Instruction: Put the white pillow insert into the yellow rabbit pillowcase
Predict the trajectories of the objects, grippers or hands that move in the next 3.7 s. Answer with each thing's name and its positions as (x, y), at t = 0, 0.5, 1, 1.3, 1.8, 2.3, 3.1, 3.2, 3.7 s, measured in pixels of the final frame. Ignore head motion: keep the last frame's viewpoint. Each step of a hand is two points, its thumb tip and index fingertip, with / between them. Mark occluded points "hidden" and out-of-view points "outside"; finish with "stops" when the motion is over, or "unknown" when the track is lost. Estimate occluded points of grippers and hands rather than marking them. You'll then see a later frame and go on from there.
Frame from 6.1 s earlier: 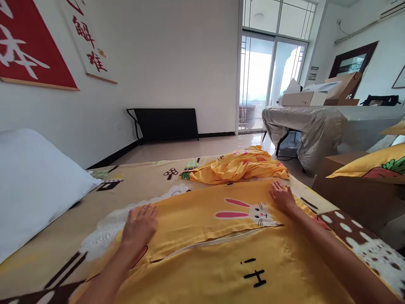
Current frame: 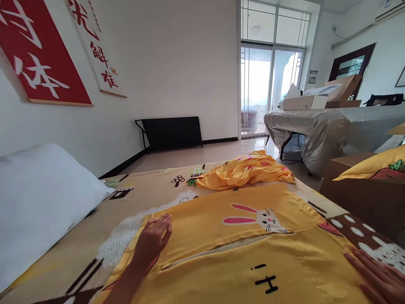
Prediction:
left hand: (171, 227)/(174, 221) outside/(288, 297) (257, 298)/(264, 286) (233, 260)/(239, 250) (239, 272)/(248, 253) outside/(260, 270) (261, 298)/(268, 282) (261, 296)/(268, 281) outside/(273, 289)

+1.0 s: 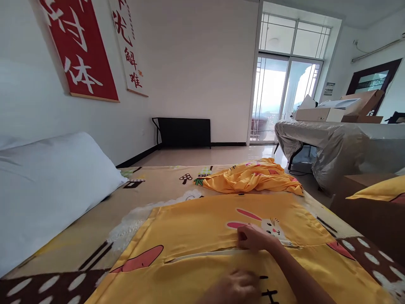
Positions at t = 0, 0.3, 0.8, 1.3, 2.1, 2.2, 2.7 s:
left hand: outside/(264, 295) (234, 263)/(241, 255) (239, 276)/(250, 259) outside/(262, 278) outside/(269, 292) outside/(269, 291) outside/(273, 300)
right hand: (243, 243)/(241, 243) (245, 237)/(242, 239) (243, 242)/(240, 240) (242, 226)/(239, 230) (233, 228)/(230, 218) (235, 229)/(231, 222) (235, 219)/(232, 218)

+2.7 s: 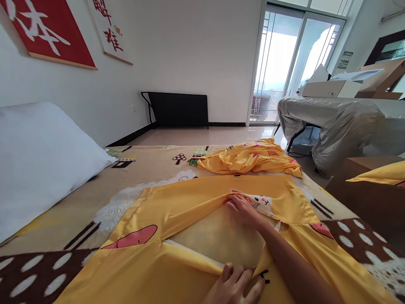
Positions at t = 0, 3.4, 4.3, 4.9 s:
yellow rabbit pillowcase: (221, 236) (139, 258) stops
white pillow insert: (44, 158) (206, 130) (239, 168) (272, 182)
right hand: (228, 203)/(225, 201) (308, 157)/(301, 157) (290, 184)/(288, 183) (260, 162)/(247, 137)

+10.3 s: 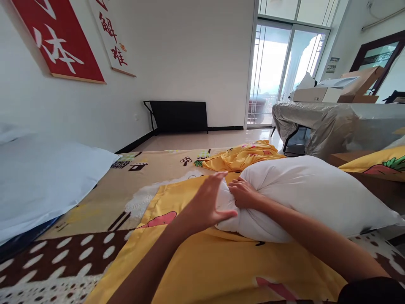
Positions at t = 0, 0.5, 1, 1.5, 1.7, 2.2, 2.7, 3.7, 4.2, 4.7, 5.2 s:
yellow rabbit pillowcase: (218, 249) (218, 249) (218, 249) (218, 249) (218, 249) (214, 246) (200, 251) (214, 252) (206, 257) (202, 265) (210, 260)
white pillow insert: (304, 196) (293, 200) (284, 198) (290, 192) (293, 196) (298, 180) (284, 205) (279, 205) (270, 212) (280, 211) (295, 209)
right hand: (234, 200)/(229, 196) (235, 204)/(230, 198) (257, 227)/(231, 189) (245, 205)/(230, 184) (241, 203)/(236, 192) (264, 155)/(268, 153) (228, 206)/(228, 204) (230, 198)/(231, 197) (221, 211)/(225, 215) (215, 214)/(217, 216) (221, 204)/(218, 201)

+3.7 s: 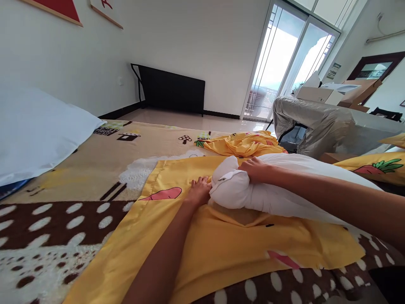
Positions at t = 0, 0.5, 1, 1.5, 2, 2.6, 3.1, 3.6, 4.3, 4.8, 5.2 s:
yellow rabbit pillowcase: (218, 228) (212, 232) (219, 237) (226, 233) (224, 234) (232, 236) (235, 232) (218, 228) (206, 232) (241, 191) (216, 219)
white pillow insert: (294, 187) (286, 193) (295, 193) (306, 193) (309, 193) (328, 201) (320, 202) (298, 211) (324, 224) (314, 220) (308, 218)
left hand: (208, 190)/(212, 188) (202, 176)/(209, 170) (221, 173)/(227, 169) (223, 178)/(229, 166) (198, 190)/(195, 180) (228, 171)/(222, 171) (237, 157)/(233, 158) (235, 191)/(232, 195) (228, 142)/(224, 142) (310, 159)/(308, 153) (252, 154)/(243, 156)
right hand: (243, 178)/(242, 177) (234, 189)/(235, 194) (226, 191)/(227, 194) (232, 183)/(228, 181) (232, 183)/(228, 178) (233, 187)/(230, 185) (222, 183)/(220, 176) (259, 159)/(253, 144) (265, 184)/(263, 167) unknown

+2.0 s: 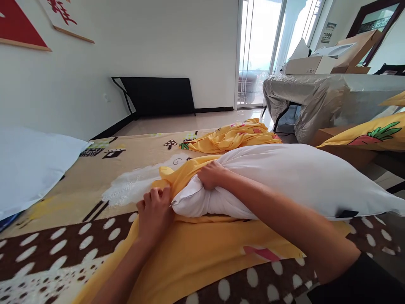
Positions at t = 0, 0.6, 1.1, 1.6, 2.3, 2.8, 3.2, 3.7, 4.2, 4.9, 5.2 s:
yellow rabbit pillowcase: (202, 238) (197, 250) (191, 252) (162, 254) (147, 262) (146, 225) (157, 246) (177, 195) (166, 191) (140, 188) (134, 202)
white pillow insert: (288, 182) (306, 188) (298, 191) (277, 203) (289, 220) (284, 215) (281, 212) (285, 210) (277, 212) (275, 205) (281, 200)
left hand: (168, 199)/(167, 189) (188, 177)/(184, 177) (189, 162)/(188, 163) (187, 201)/(188, 204) (172, 149)/(173, 148) (258, 153)/(263, 145) (203, 157)/(200, 159) (253, 148)/(251, 146) (203, 180)/(204, 184) (226, 137)/(222, 145) (256, 129)/(258, 131)
right hand: (206, 185)/(203, 180) (202, 191)/(201, 189) (188, 189)/(189, 181) (228, 155)/(224, 140) (220, 187)/(221, 167) unknown

